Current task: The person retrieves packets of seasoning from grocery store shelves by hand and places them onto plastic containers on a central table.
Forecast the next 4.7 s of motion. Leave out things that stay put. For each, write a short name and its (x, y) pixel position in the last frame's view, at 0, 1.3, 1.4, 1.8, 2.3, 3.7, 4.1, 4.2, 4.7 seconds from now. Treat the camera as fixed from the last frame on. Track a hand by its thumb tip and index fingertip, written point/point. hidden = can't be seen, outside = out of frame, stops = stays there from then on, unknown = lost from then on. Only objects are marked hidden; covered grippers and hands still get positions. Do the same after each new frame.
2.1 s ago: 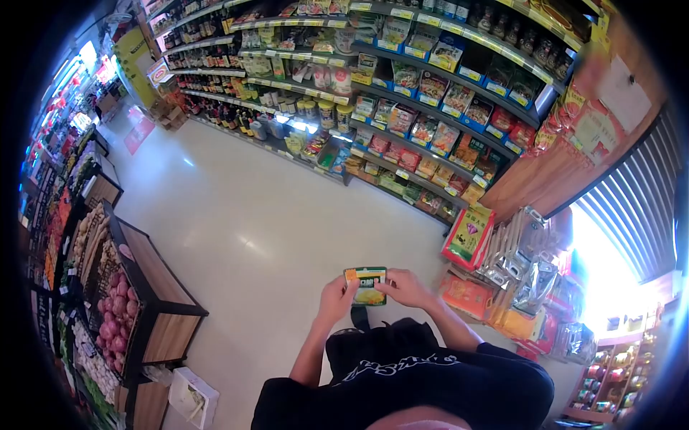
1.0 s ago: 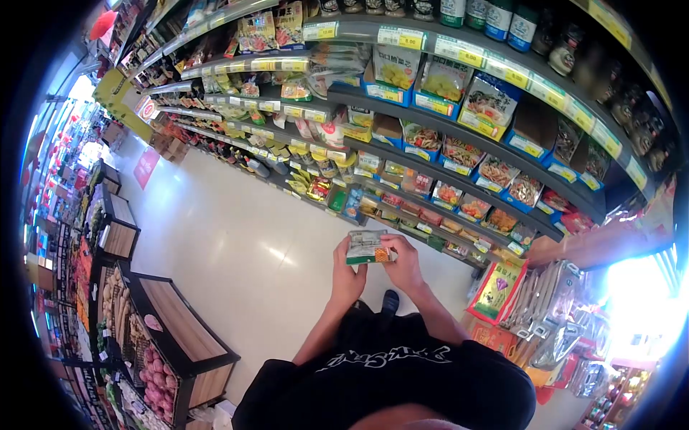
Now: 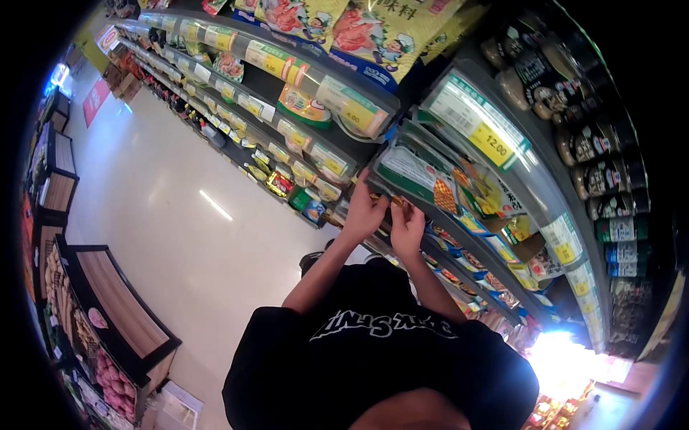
left hand: (383, 195)/(372, 169) (390, 218)/(380, 201) (394, 260)/(386, 247) outside unknown
right hand: (395, 207)/(400, 195) (407, 241)/(411, 221) (399, 260)/(403, 236) (350, 370)/(338, 352) outside outside outside outside outside

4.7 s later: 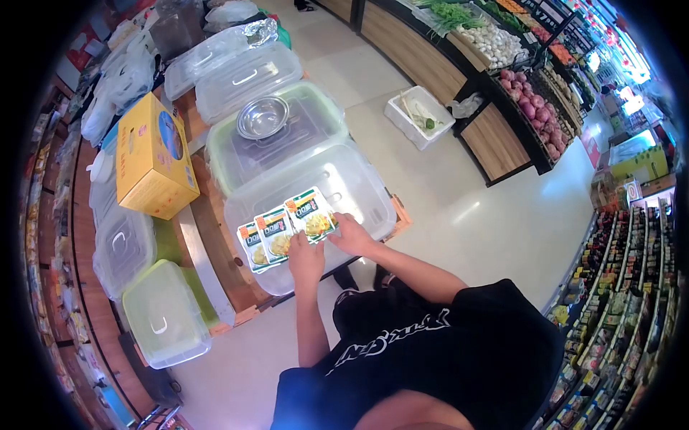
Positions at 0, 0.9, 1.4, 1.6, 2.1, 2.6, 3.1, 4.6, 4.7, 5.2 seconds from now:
green and white seasoning packet: (310, 215) (370, 226) (517, 289) (540, 312) (574, 327) (588, 341) (589, 365) (594, 387) stops
left hand: (320, 245)/(302, 233) (367, 226)/(365, 226) (523, 312)/(525, 302) (540, 329)/(540, 323) (571, 336)/(569, 335) (585, 345)/(584, 346) (586, 364)/(585, 364) (596, 381)/(594, 380) stops
right hand: (331, 237)/(337, 214) (397, 244)/(394, 241) (521, 310)/(520, 303) (536, 332)/(537, 326) (566, 340)/(567, 335) (586, 348)/(586, 347) (588, 369)/(587, 370) (590, 384)/(589, 386) stops

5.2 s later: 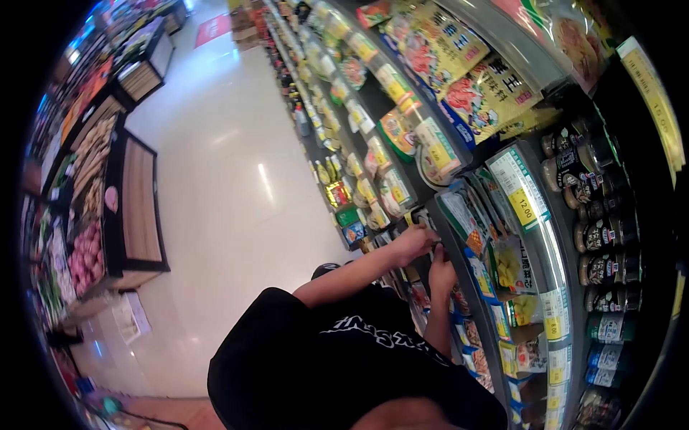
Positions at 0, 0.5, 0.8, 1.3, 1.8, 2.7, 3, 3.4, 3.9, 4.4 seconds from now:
left hand: (435, 235)/(437, 231) (335, 327)/(338, 320) (299, 382)/(301, 378) outside outside outside outside outside stops
right hand: (437, 247)/(441, 247) (337, 320)/(338, 312) (293, 387)/(292, 379) outside outside outside outside outside outside outside

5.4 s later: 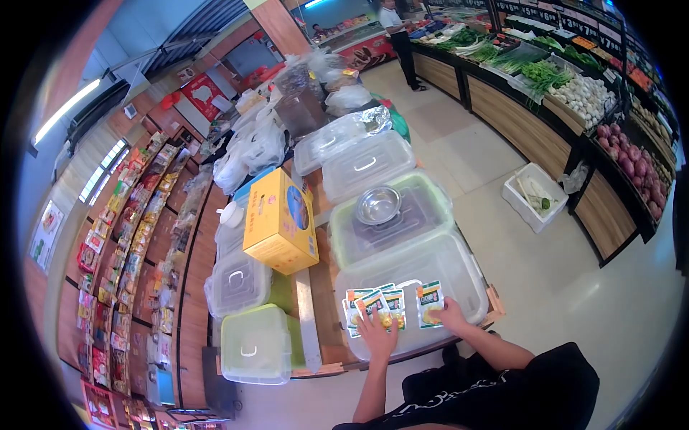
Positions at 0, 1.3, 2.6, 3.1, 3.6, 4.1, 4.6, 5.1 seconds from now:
green and white seasoning packet: (431, 304) (452, 348) hidden hidden hidden hidden hidden hidden
left hand: (395, 321)/(374, 310) (447, 333)/(447, 341) unknown
right hand: (430, 312)/(434, 305) (455, 344)/(449, 338) unknown

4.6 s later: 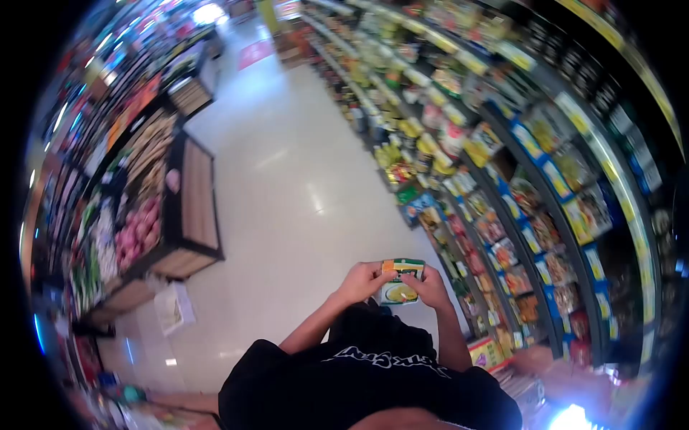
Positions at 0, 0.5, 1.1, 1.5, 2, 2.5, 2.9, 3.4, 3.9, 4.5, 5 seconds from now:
green and white seasoning packet: (401, 282) (484, 182) (498, 100) (498, 100) hidden hidden hidden hidden hidden hidden hidden
left hand: (394, 275)/(389, 275) (475, 196)/(477, 189) (488, 145)/(482, 140) (491, 146)/(482, 137) (420, 224)/(416, 229) (399, 317)/(398, 318) (360, 374)/(358, 371) outside/(318, 428) outside outside outside/(225, 429)
right hand: (405, 276)/(404, 270) (484, 207)/(487, 201) (488, 148)/(491, 152) (483, 152)/(489, 151) (448, 174)/(459, 185) (397, 280)/(401, 274) (350, 352)/(352, 341) (318, 429)/(313, 416) outside outside/(232, 423) (210, 416)/(211, 407)

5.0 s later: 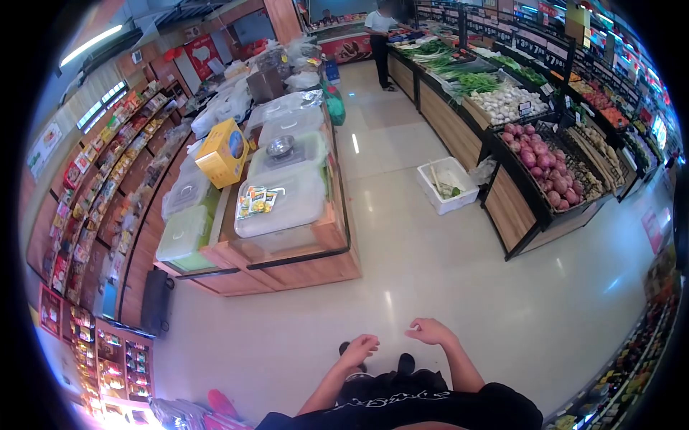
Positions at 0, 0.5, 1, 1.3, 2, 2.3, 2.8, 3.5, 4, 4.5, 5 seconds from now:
green and white seasoning packet: hidden (254, 192) (254, 192) (254, 192) (254, 192) (254, 192) (254, 192) (255, 187) (260, 179) stops
left hand: (375, 339)/(377, 340) (329, 297)/(333, 299) (296, 268)/(299, 271) (302, 241)/(305, 244) (277, 196)/(269, 196) (274, 198)/(261, 191) (266, 195)/(252, 189) (261, 191)/(247, 190) (259, 186)/(246, 186) (259, 191)/(250, 190) (248, 200)/(238, 195)
right hand: (407, 334)/(413, 326) (350, 297)/(361, 292) (316, 269)/(327, 266) (325, 243)/(334, 241) (336, 192)/(343, 193) (322, 192)/(329, 194) (275, 194)/(280, 193) (263, 195)/(272, 189) (271, 192)/(280, 180) stops

